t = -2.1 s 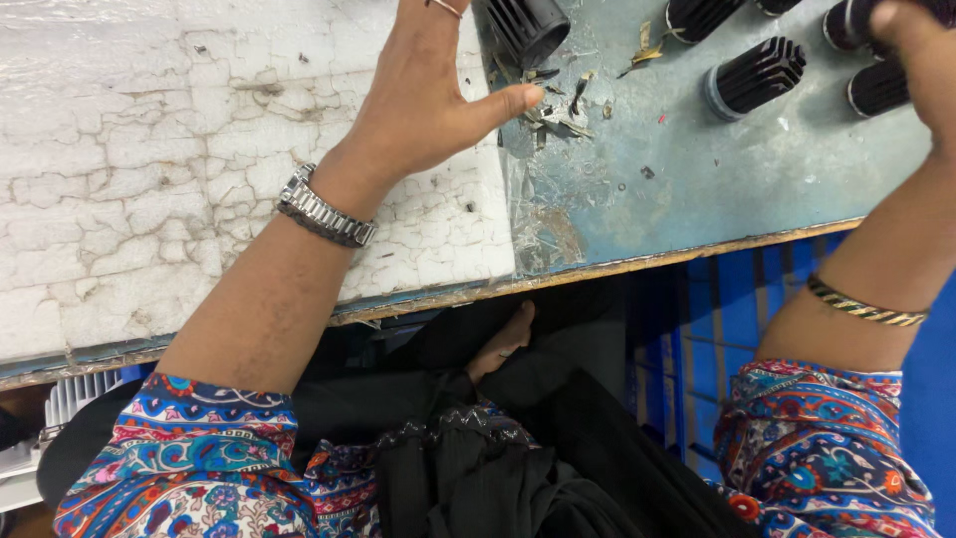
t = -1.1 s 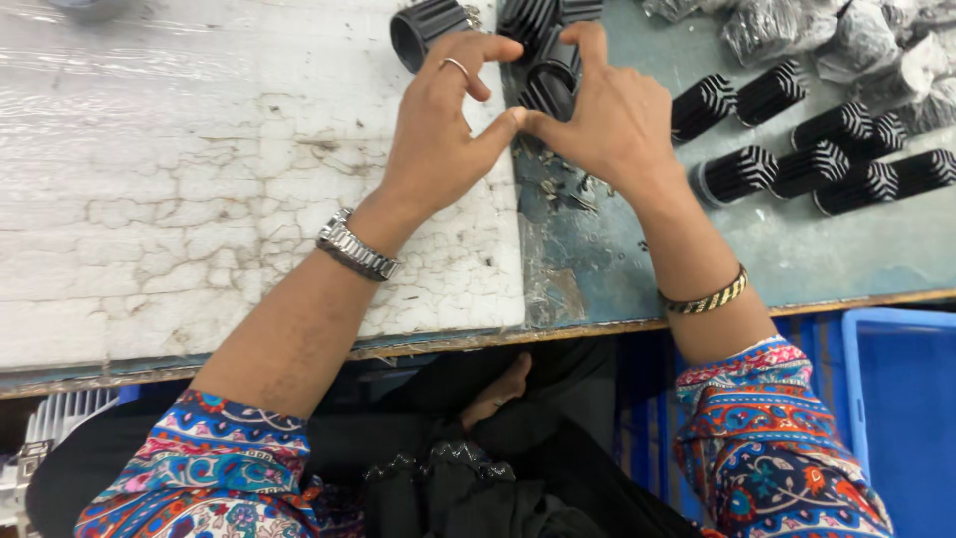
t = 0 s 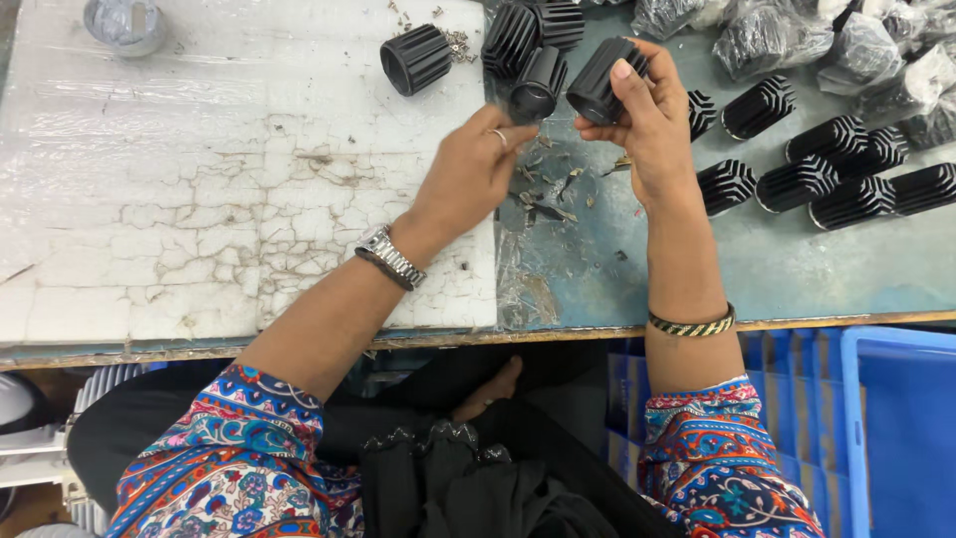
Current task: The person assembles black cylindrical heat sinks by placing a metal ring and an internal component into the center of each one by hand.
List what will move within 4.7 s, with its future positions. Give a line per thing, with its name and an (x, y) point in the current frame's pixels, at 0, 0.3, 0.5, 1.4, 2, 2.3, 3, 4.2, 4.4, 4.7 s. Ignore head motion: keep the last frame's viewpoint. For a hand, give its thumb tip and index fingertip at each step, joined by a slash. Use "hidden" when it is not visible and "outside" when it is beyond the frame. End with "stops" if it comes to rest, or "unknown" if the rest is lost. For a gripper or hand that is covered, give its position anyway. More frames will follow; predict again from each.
black finned cylindrical heat sink: (608, 81) (692, 51) (923, 54) outside (888, 183) (856, 202) (836, 188) (764, 168) (742, 174) (736, 178)
black finned cylindrical heat sink: (723, 187) (723, 187) (723, 187) (748, 169) (751, 154) (758, 156) (758, 142) (716, 113) (718, 112) (723, 126)
left hand: (526, 148)/(533, 135) (541, 133)/(519, 142) (581, 125)/(579, 125) (741, 200)/(782, 139) (758, 166)/(774, 98) (757, 157)/(768, 114) (760, 122)/(753, 117) (711, 60)/(694, 113) (712, 57)/(692, 112) (728, 66)/(715, 118)
right hand: (621, 67)/(617, 49) (695, 62)/(734, 8) (880, 76)/outside outside (906, 198)/(952, 169) (864, 211)/(915, 188) (835, 198)/(889, 177) (739, 183)/(794, 156) (726, 189)/(772, 157) (720, 190)/(760, 159)

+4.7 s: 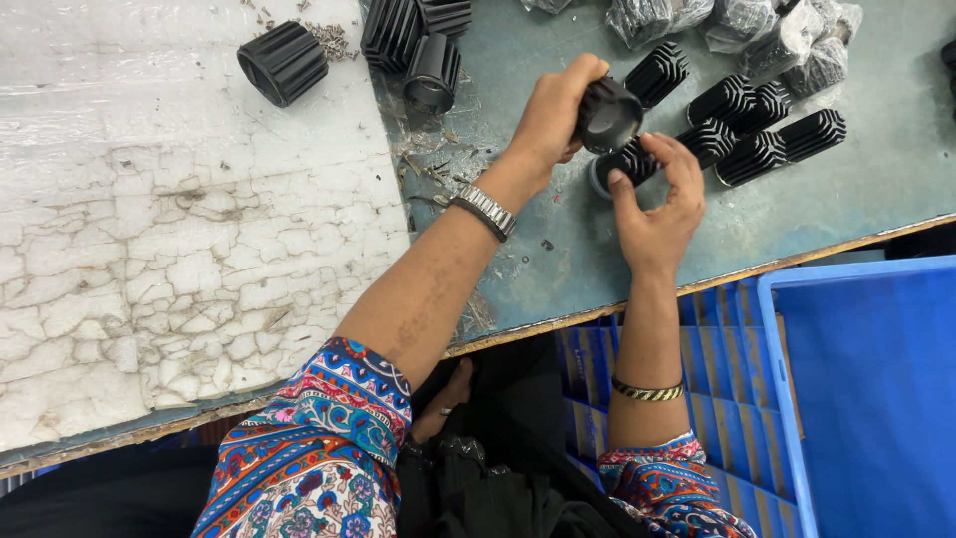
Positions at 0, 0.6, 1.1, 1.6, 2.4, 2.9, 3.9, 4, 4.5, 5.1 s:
black finned cylindrical heat sink: (627, 164) (617, 163) (606, 161) stops
black finned cylindrical heat sink: (606, 115) (527, 118) (434, 89) (440, 81) (397, 69) (432, 83) (479, 102) (482, 106) (457, 107) (428, 106)
left hand: (598, 58)/(597, 109) (508, 57)/(528, 88) (431, 30)/(437, 58) (424, 24)/(425, 46) (366, 7)/(375, 34) (414, 33)/(436, 58) (476, 58)/(461, 74) (479, 62)/(462, 75) (443, 51)/(437, 80) (409, 48)/(404, 89)
right hand: (616, 176)/(645, 142) (540, 174)/(547, 139) (429, 138)/(444, 124) (440, 127)/(457, 122) (491, 95)/(505, 96) (470, 145)/(469, 134) (484, 103)/(475, 88) (483, 106)/(479, 90) (491, 104)/(482, 90) (557, 80)/(544, 88)

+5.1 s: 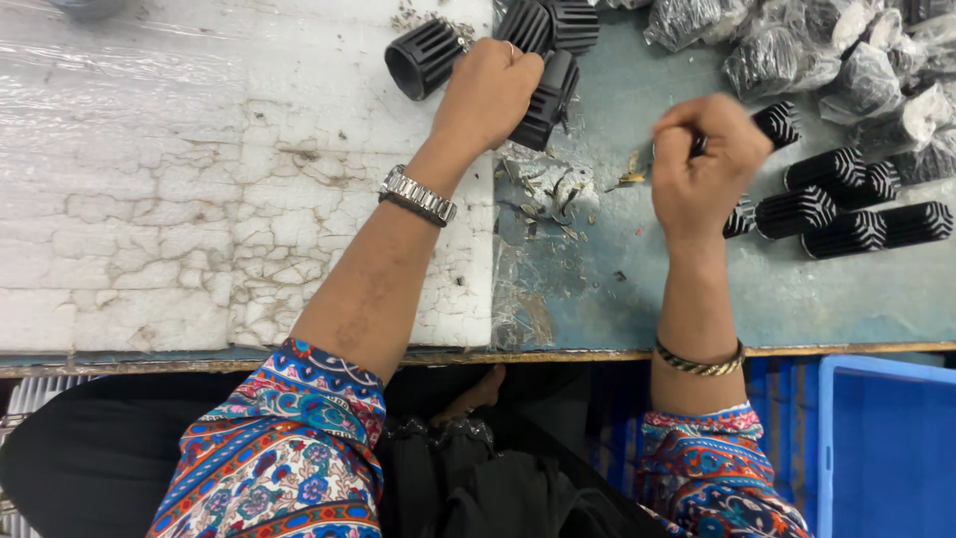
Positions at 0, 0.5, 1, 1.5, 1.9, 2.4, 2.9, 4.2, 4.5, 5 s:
black finned cylindrical heat sink: (533, 117) (543, 128) (549, 100) (529, 95) (515, 114) (528, 117) (537, 135) (535, 134) (533, 130) (540, 128)
left hand: (532, 58)/(515, 95) (552, 69)/(546, 113) (559, 72)/(540, 103) (570, 132)/(551, 77) (524, 174)/(528, 109) (531, 173)/(536, 100) (538, 183)/(534, 110) (549, 184)/(535, 129) (548, 180)/(536, 130) (545, 176)/(557, 126)
right hand: (674, 118)/(658, 123) (575, 134)/(583, 103) (587, 124)/(592, 116) (577, 127)/(577, 129) (616, 103)/(613, 97) (571, 126)/(560, 118) (559, 141)/(554, 118) (565, 131)/(566, 102) (566, 123)/(572, 114) (586, 106)/(587, 115)

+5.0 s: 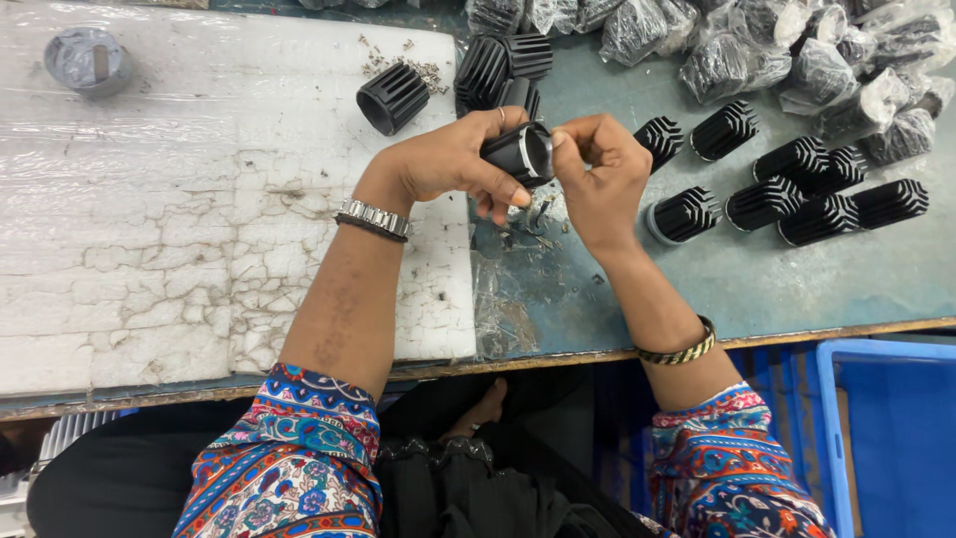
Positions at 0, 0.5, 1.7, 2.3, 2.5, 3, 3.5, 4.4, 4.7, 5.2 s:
black finned cylindrical heat sink: (518, 155) (517, 165) (514, 164) (516, 173) (512, 177) (503, 174) (506, 170) (513, 154) (518, 160) (537, 147)
left hand: (524, 199)/(534, 152) (529, 203)/(524, 168) (522, 195)/(524, 167) (530, 192)/(537, 176) (525, 198)/(534, 179) (506, 184)/(506, 177) (510, 185)/(513, 170) (507, 190)/(519, 125) (508, 190)/(528, 125) (510, 150)/(538, 109)
right hand: (560, 131)/(562, 139) (542, 156)/(545, 132) (547, 145)/(548, 115) (543, 153)/(534, 129) (543, 149)/(536, 133) (540, 162)/(535, 153) (551, 152)/(541, 146) (548, 147)/(538, 131) (548, 144)/(541, 130) (575, 116)/(565, 114)

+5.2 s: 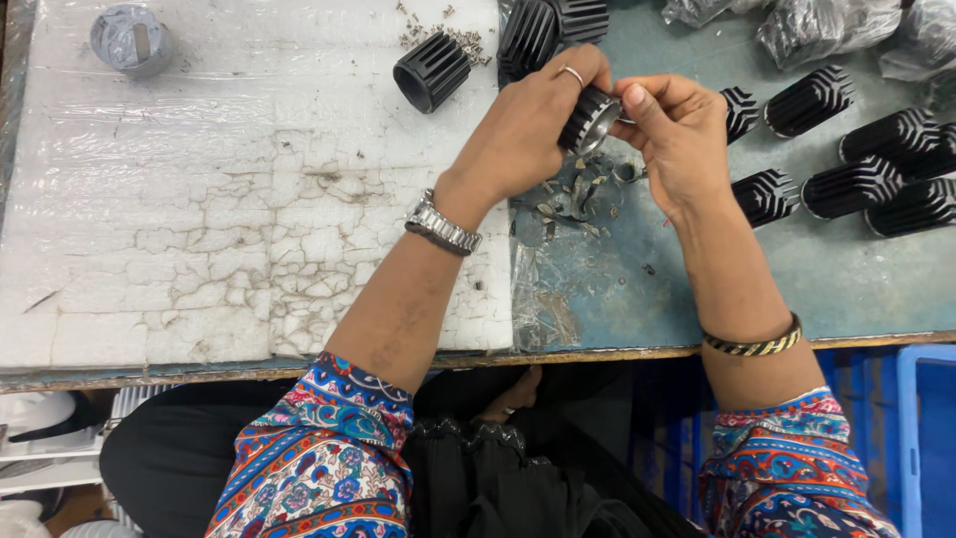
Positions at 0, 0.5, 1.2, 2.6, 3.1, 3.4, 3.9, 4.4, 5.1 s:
black finned cylindrical heat sink: (589, 121) (590, 134) (598, 128) (573, 141) (573, 138) (581, 134) (580, 128) (561, 118) (571, 128)
left hand: (560, 124)/(593, 80) (571, 130)/(623, 47) (572, 128)/(608, 84) (552, 127)/(581, 106) (550, 126)/(584, 106) (553, 124)/(600, 87) (568, 138)/(592, 86) (545, 126)/(571, 84) (562, 129)/(584, 94)
right hand: (631, 88)/(619, 86) (627, 114)/(617, 107) (627, 111)/(630, 84) (614, 122)/(605, 119) (614, 114)/(607, 116) (623, 107)/(615, 110) (639, 110)/(628, 113) (596, 130)/(594, 115) (617, 110)/(601, 117)

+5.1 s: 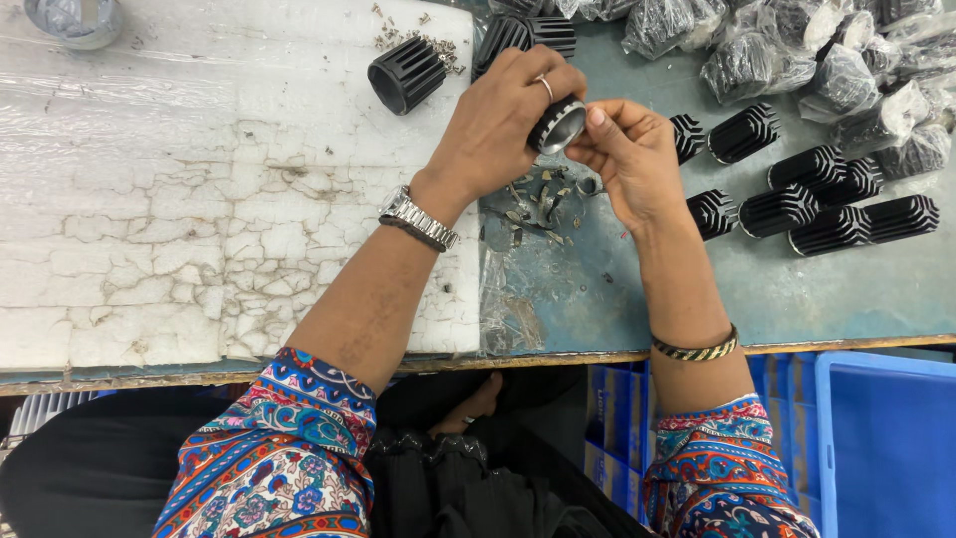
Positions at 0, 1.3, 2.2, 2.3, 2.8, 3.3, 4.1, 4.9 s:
black finned cylindrical heat sink: (708, 215) (708, 215) (708, 215) (708, 215) (708, 215) (706, 217) (722, 211) (745, 199)
black finned cylindrical heat sink: (556, 124) (568, 113) (767, 232) (768, 222) (788, 225) stops
black finned cylindrical heat sink: hidden hidden (547, 80) (547, 80) (547, 80) (547, 101) (532, 91) (604, 125)
left hand: (547, 126)/(571, 92) (600, 128)/(576, 100) (555, 50)/(593, 35) (558, 50)/(593, 40) (524, 8)/(503, 40) (561, 116)/(542, 87) (514, 59)/(521, 64) (627, 154)/(600, 90)
right hand: (598, 110)/(583, 116) (602, 145)/(618, 66) (739, 240)/(808, 219) (736, 240)/(810, 215) (764, 230)/(776, 215) (687, 225)/(756, 183) (699, 212)/(756, 185) (719, 201)/(759, 171)

